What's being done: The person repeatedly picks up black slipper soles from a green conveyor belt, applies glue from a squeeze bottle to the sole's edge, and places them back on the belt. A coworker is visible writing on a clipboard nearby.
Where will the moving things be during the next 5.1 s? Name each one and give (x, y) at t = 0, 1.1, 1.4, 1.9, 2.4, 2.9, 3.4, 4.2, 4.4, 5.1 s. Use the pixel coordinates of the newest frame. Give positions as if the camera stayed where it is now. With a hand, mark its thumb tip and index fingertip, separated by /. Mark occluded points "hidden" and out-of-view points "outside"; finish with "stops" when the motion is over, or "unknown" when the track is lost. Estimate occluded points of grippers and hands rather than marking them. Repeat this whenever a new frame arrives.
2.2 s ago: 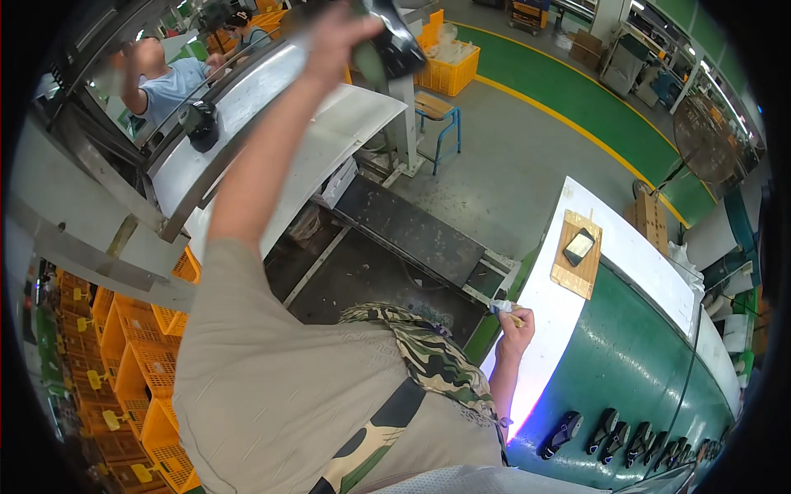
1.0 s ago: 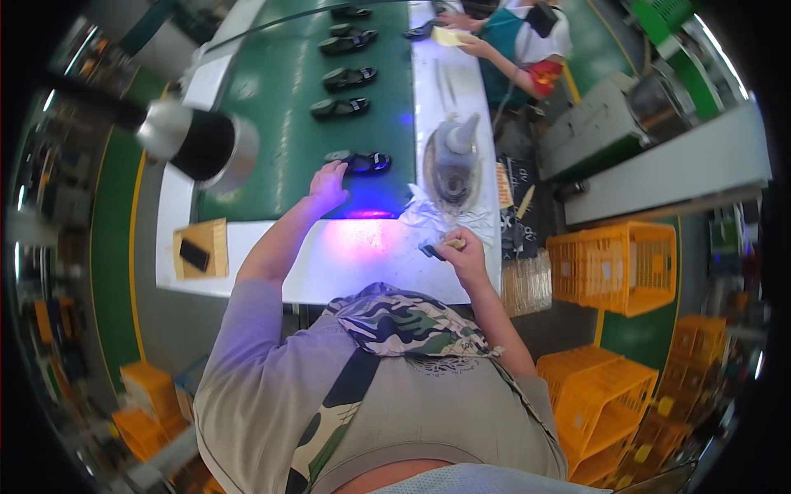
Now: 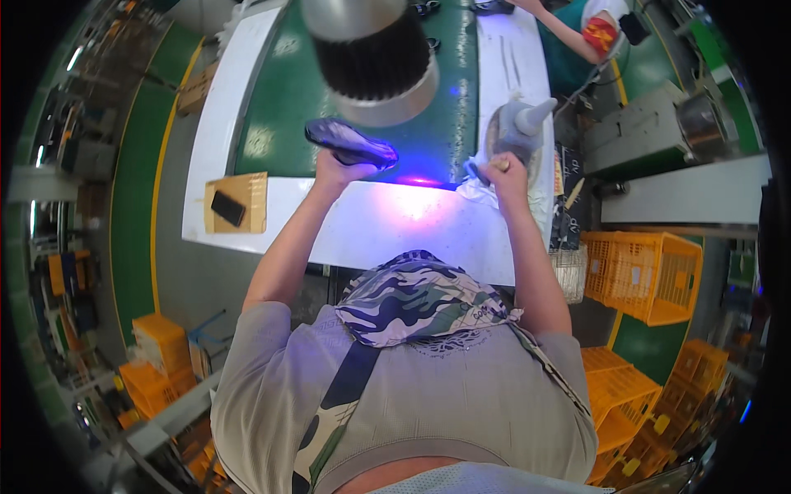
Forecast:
black glossy shoe: (351, 144) (418, 198) (432, 193) (421, 209) (404, 216) (394, 240) (348, 280) (174, 471) outside hidden
small glue brush: (483, 168) (436, 157) (452, 151) (438, 153) (417, 191) (422, 222) (386, 230) (337, 266) (329, 275) (353, 265)
left hand: (374, 168)/(367, 141) (396, 191)/(396, 162) (409, 215)/(412, 177) (404, 232)/(410, 188) (389, 216)/(396, 193) (371, 229)/(380, 219) (331, 272)/(335, 233) (184, 412)/(148, 410) unknown
right hand: (481, 169)/(491, 167) (436, 164)/(446, 154) (452, 158)/(464, 150) (439, 159)/(452, 151) (418, 194)/(428, 185) (427, 226)/(434, 214) (389, 232)/(392, 221) (334, 261)/(334, 250) (325, 270)/(327, 262) (350, 261)/(356, 256)

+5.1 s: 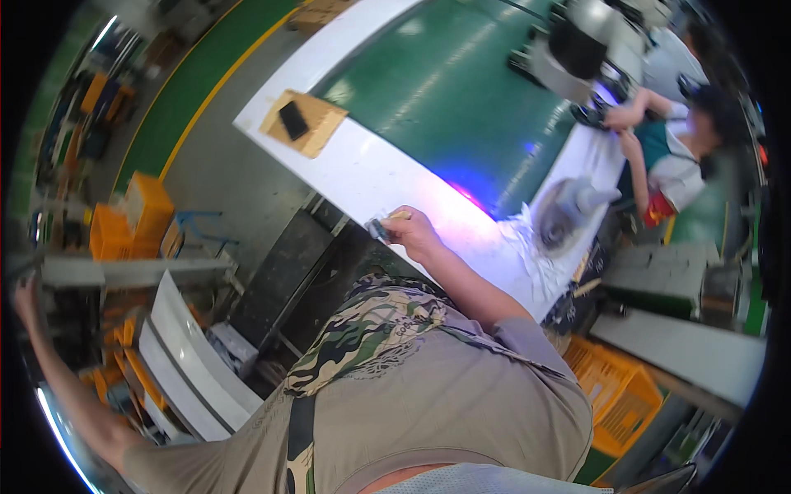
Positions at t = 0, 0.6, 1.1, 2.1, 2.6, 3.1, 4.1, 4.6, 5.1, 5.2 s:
small glue brush: (384, 226) (513, 265) (542, 331) (526, 321) (468, 315) (439, 312) (390, 245) (386, 237) stops
plastic glue dispenser bottle: (570, 211) (570, 211) (570, 211) (551, 240) (499, 243) (456, 230) stops
white crumpled cloth: (531, 247) (531, 247) (530, 266) (496, 278) (442, 262) (398, 236) (396, 227) stops
black smartphone: (293, 120) (293, 120) (293, 120) (293, 120) (293, 120) (293, 120) (298, 106) (304, 89) (331, 44) (332, 41)
left hand: (40, 252)/(34, 254) (450, 218)/(446, 214) (525, 240)/(518, 244) (494, 250)/(485, 248) (450, 239)/(443, 231) (416, 220)/(412, 212) (317, 122)/(298, 103) (299, 107)/(303, 81) (322, 54)/(329, 36) (329, 52)/(330, 36)
right hand: (384, 220)/(391, 219) (516, 261)/(517, 266) (548, 329)/(548, 331) (531, 321)/(531, 323) (475, 316)/(476, 318) (443, 315)/(446, 316) (397, 243)/(400, 246) (393, 234)/(398, 237) stops

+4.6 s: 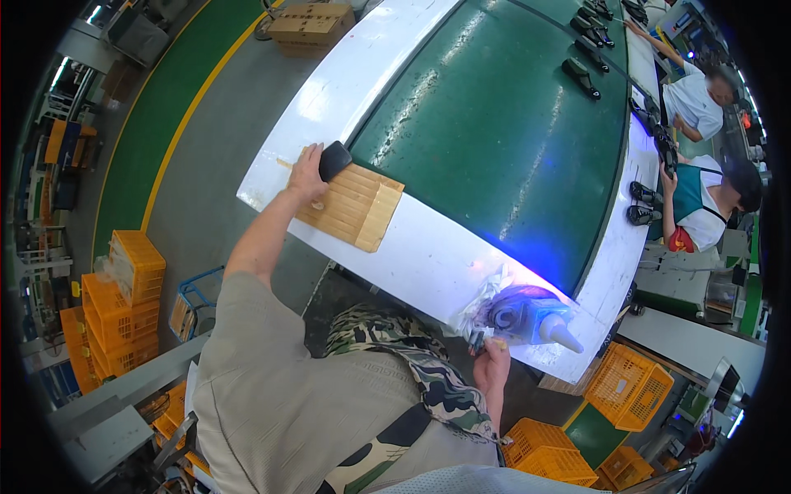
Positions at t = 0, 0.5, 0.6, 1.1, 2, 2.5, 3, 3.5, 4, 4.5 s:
small glue brush: (481, 342) (479, 344) (477, 343) (469, 330) (466, 338) (486, 373) (484, 390) (479, 437) (441, 419) (449, 429)
black smartphone: (331, 161) (347, 87) (348, 82) (345, 79) (347, 76) (347, 76) (347, 76) hidden hidden hidden
left hand: (323, 179)/(321, 143) (332, 97)/(338, 72) (340, 95)/(337, 72) (345, 94)/(317, 87) (377, 209)/(382, 177) (477, 254)/(499, 234) (498, 261)/(515, 248) unknown
right hand: (488, 338)/(491, 340) (483, 341)/(487, 342) (481, 341)/(486, 342) (474, 331)/(477, 332) (472, 336)/(475, 336) (489, 375)/(490, 376) (486, 391)/(484, 394) (478, 438)/(475, 442) (441, 425)/(437, 427) (444, 437)/(443, 439)

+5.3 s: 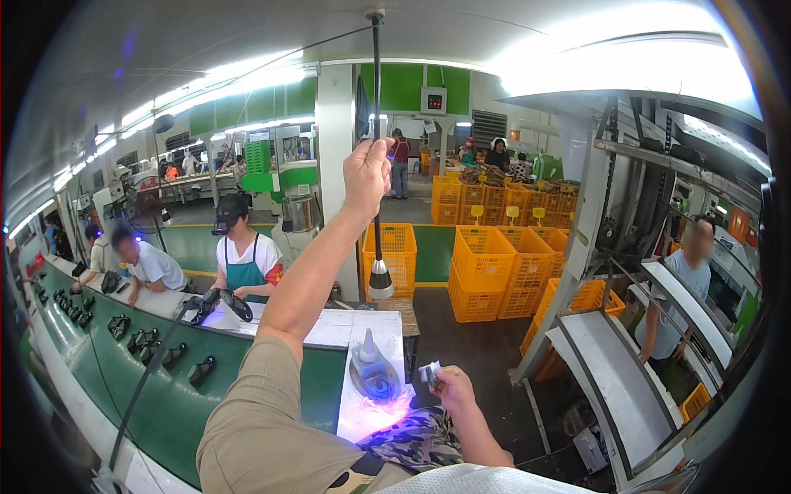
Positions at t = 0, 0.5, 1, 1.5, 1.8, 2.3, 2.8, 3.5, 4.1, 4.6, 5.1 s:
small glue brush: (431, 374) (424, 376) (427, 387) (445, 396) (437, 397) (437, 402) (447, 413) (447, 418) (449, 404) (416, 398) (393, 389)
hanging silver and black UV lamp: (381, 279) (384, 283) (375, 280) (367, 297) (356, 298) (340, 300) (278, 278) stops
black glossy shoe: (203, 369) (203, 369) (203, 369) (203, 369) (203, 369) (203, 369) (203, 369) (203, 369) (203, 369) (302, 359) (305, 373)
left hand: (382, 140)/(394, 145) (389, 143)/(403, 148) (381, 139)/(397, 143) (382, 275)/(378, 267) (395, 282)/(389, 269) (339, 291)/(354, 279) (365, 375)/(355, 347) (364, 379)/(357, 349) (303, 419)/(284, 412) (304, 391)/(290, 381) (309, 437)/(305, 419)
right hand: (437, 371)/(442, 372) (429, 372)/(433, 375) (435, 384)/(439, 384) (449, 392)/(450, 394) (441, 394)/(444, 395) (440, 400)/(444, 401) (452, 411)/(454, 412) (451, 416)/(454, 416) (451, 399)/(453, 401) (416, 398)/(421, 397) (396, 388)/(397, 389)

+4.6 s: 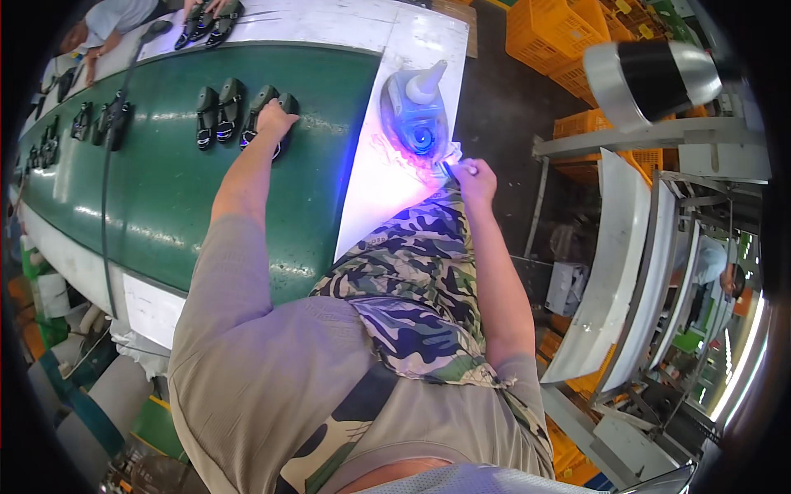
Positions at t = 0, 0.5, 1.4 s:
small glue brush: (454, 168) (426, 140) (443, 147)
black glossy shoe: (283, 122) (291, 186) (345, 142)
left hand: (294, 117)/(276, 103) (296, 201)/(292, 172) (362, 170)/(358, 140)
right hand: (454, 168)/(461, 168) (430, 140)/(431, 142) (450, 144)/(454, 147)

